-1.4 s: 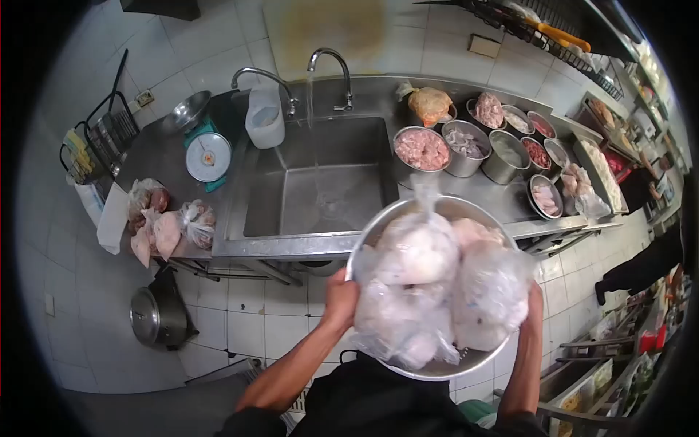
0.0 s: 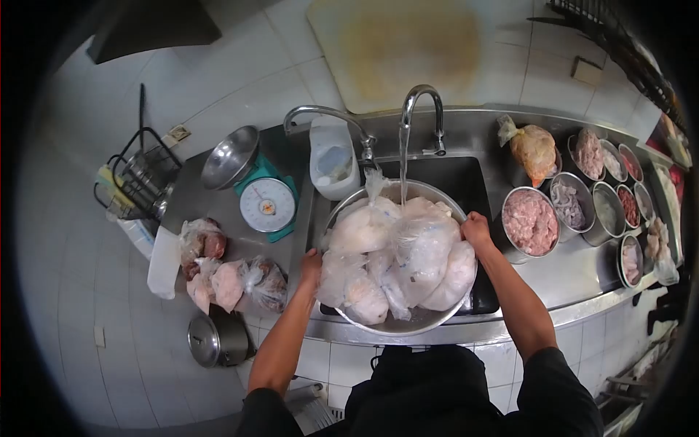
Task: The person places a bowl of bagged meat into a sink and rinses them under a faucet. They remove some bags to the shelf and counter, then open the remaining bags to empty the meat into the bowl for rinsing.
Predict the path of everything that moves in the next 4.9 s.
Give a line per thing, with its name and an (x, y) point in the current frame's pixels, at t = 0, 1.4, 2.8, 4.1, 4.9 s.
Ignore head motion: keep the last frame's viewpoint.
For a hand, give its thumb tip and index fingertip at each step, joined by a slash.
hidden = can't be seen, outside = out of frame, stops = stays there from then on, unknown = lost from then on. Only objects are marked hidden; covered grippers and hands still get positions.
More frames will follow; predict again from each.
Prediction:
clear bag of pink meat: (421, 251) (420, 248) (423, 254) (440, 273) (478, 280)
knotted bag of pale meat: (364, 226) (396, 237) stops
crumpled bag of chicken pieces: (354, 288) (386, 278) (383, 272) stops
left hand: (322, 254)/(327, 252) (380, 243)/(373, 237) (417, 224)/(419, 215) (427, 248)/(436, 245) unknown
right hand: (465, 228)/(464, 227) (414, 222)/(416, 221) (451, 229)/(451, 222) (448, 246)/(464, 234) (499, 290)/(480, 272)

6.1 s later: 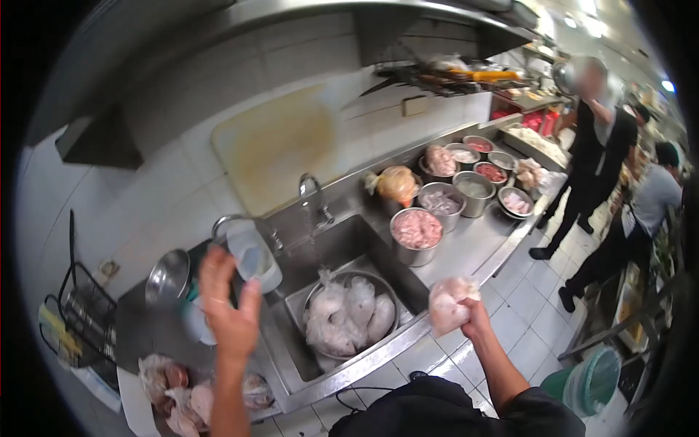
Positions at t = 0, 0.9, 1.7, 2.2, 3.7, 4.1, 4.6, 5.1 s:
clear bag of pink meat: (451, 304) (480, 273) hidden hidden hidden hidden hidden hidden
clear plastic meat bag: (360, 299) (360, 299) (360, 299) (360, 299) (357, 294) (357, 314) (355, 327) (354, 320)
left hand: (250, 283)/(233, 259) (266, 383)/(263, 380) (259, 402)/(256, 399) (259, 411)/(257, 409) (345, 292)/(345, 303) (347, 312)/(349, 318) (350, 336)/(350, 338) (351, 328)/(350, 333)
right hand: (460, 303)/(457, 290) (492, 273)/(486, 258) unknown

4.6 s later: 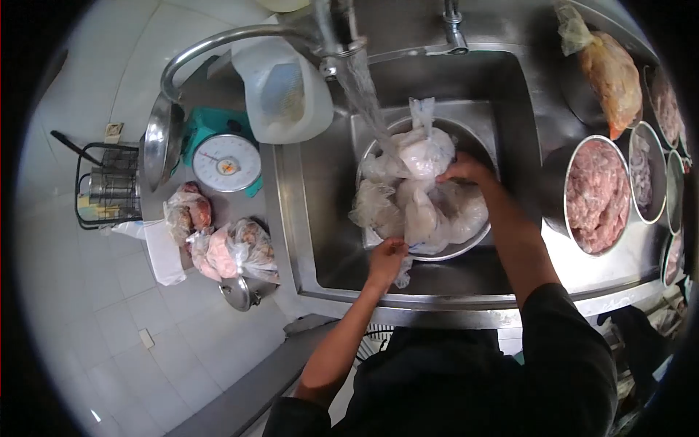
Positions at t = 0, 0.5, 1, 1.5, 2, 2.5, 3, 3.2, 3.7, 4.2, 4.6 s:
knotted bag of pale meat: (423, 153) (417, 155) (405, 161) (416, 169) (416, 171) (404, 174) (390, 283) (414, 274) (460, 434) hidden hidden
clear plastic meat bag: (423, 221) (424, 216) (440, 210) (444, 223) (441, 227) stops
left hand: (405, 246)/(404, 244) (410, 245)/(407, 244) (437, 233)/(432, 231) (427, 246)/(422, 239) (419, 250)/(419, 242) (409, 202)/(408, 195) (371, 257)/(396, 245) (403, 254)/(414, 235) (383, 393)/(407, 361) (266, 337)/(272, 319) (281, 331)/(284, 313)
right hand: (439, 180)/(444, 162) (437, 172)/(447, 157) (433, 188)/(437, 162) (382, 152)/(381, 146) (387, 164)/(389, 150) (401, 169)/(399, 163) (367, 323)/(380, 295) (415, 333)/(409, 291) outside unknown

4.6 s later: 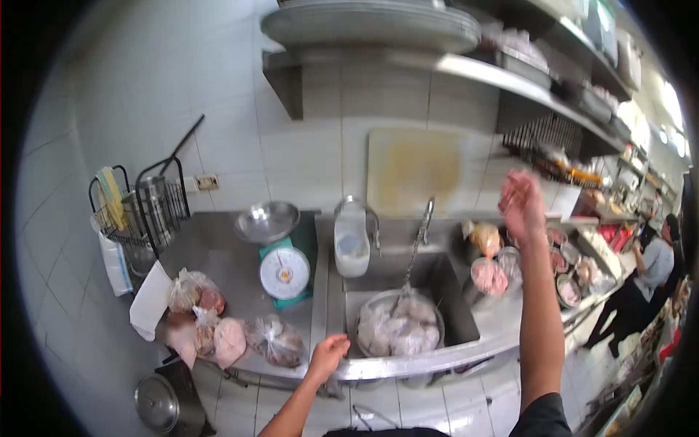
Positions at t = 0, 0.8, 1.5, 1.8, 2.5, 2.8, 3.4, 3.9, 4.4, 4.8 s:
crumpled bag of chicken pieces: (376, 329) (386, 319) (387, 310) stops
left hand: (348, 343)/(347, 338) (397, 316)/(392, 312) (408, 333)/(401, 323) (413, 340)/(405, 332) (399, 335)/(381, 331) (399, 331)/(382, 328) (399, 340)/(379, 335) (385, 348)/(383, 352) (390, 348)/(387, 351) (391, 341)/(384, 344)
right hand: (527, 171)/(515, 172) (417, 273)/(414, 273) (404, 326)/(395, 318) (408, 328)/(387, 319) (410, 326)/(408, 312) (411, 324)/(410, 322) (418, 326)/(409, 317) (427, 328)/(424, 323) (418, 328)/(429, 320) (427, 326)/(433, 322)

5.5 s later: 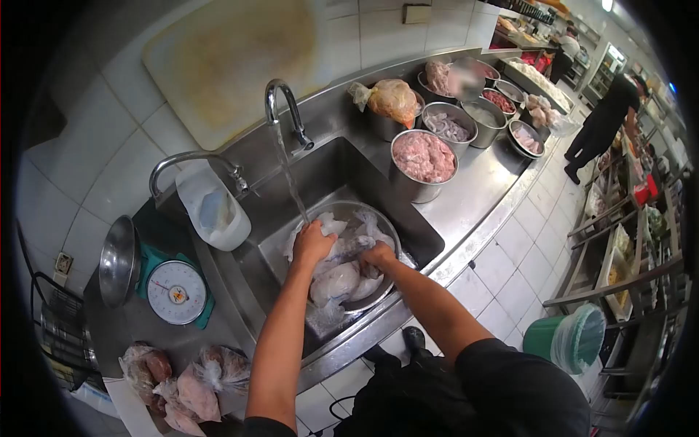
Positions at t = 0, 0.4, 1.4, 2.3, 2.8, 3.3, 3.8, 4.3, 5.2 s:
bag of meat with blue mark: (365, 229) (365, 229) (365, 229) (365, 229) (365, 229) (365, 229) (365, 229) (366, 229) (324, 258)
clear plastic meat bag: (366, 246) (384, 248) (480, 165) stops
crumpled bag of chicken pieces: (317, 238) (320, 242) (319, 242) (315, 252) (321, 261) (315, 257) stops
left hand: (335, 234)/(319, 220) (335, 230)/(318, 219) (332, 241)/(317, 233) (352, 264)/(328, 246) (348, 283)/(329, 261) (376, 272)/(359, 260) (372, 281)/(359, 262) (371, 279)/(360, 263) (319, 258)/(344, 243)
right hand: (363, 258)/(372, 253) (394, 257)/(393, 258) (373, 237)/(372, 236) (336, 229)/(339, 225) (354, 212)/(352, 216) (370, 291)/(367, 291) (336, 246)/(330, 241) (341, 241)/(338, 238) (362, 227)/(361, 216)

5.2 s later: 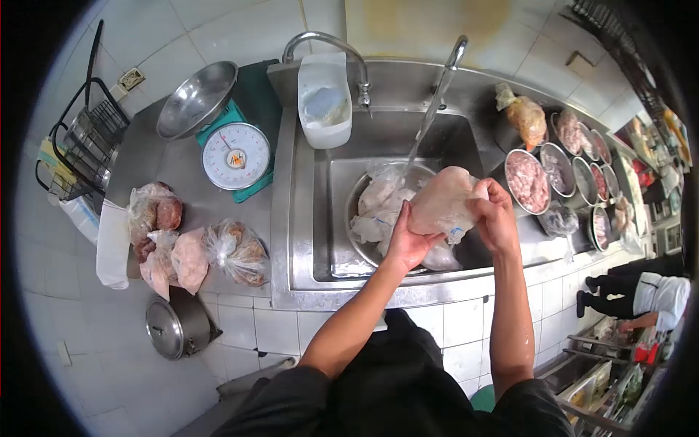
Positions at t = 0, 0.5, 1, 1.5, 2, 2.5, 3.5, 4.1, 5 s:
bag of meat with blue mark: (446, 203) (436, 287) (551, 323) hidden hidden hidden hidden hidden hidden
crumpled bag of chicken pieces: (379, 205) (379, 205) (379, 205) (387, 203) (386, 207) (385, 210) (379, 228) (378, 227) (364, 229)
left hand: (406, 203)/(429, 205) (420, 225)/(422, 216) (476, 214)/(480, 216) (399, 262)/(397, 260) (368, 262)/(366, 262) (389, 213)/(386, 210) (396, 188)/(387, 171) (399, 180)/(399, 180) (365, 194)/(362, 192)
right hand: (472, 200)/(477, 191) (475, 255)/(444, 236) (570, 317)/(553, 264) unknown

